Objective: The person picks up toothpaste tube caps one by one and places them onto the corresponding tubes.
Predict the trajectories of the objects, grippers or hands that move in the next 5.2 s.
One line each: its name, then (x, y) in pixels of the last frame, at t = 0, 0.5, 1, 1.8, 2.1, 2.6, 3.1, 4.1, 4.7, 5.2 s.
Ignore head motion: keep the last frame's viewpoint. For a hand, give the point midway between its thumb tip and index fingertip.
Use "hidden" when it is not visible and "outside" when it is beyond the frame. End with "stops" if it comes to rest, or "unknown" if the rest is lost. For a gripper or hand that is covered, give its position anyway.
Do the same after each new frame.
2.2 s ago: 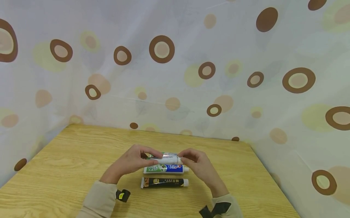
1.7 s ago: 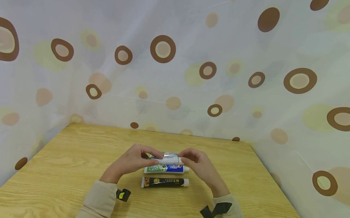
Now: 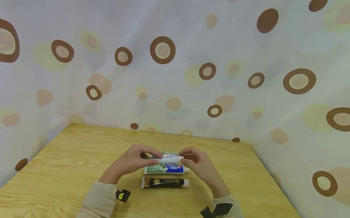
white and green toothpaste tube: (162, 160) (162, 160) (162, 161) (162, 161) (162, 159) (162, 161) (163, 159) (164, 162) (165, 180) (165, 191)
small white toothpaste cap: (181, 160) (181, 160) (181, 161) (181, 161) (181, 159) (182, 160) (182, 158) (185, 162) (187, 180) (187, 191)
left hand: (165, 158) (165, 158) (165, 158) (165, 159) (166, 158) (166, 159) (167, 159) (163, 162) (161, 177) (161, 193)
right hand: (183, 154) (183, 155) (184, 154) (182, 156) (183, 154) (183, 156) (183, 154) (187, 158) (188, 175) (188, 187)

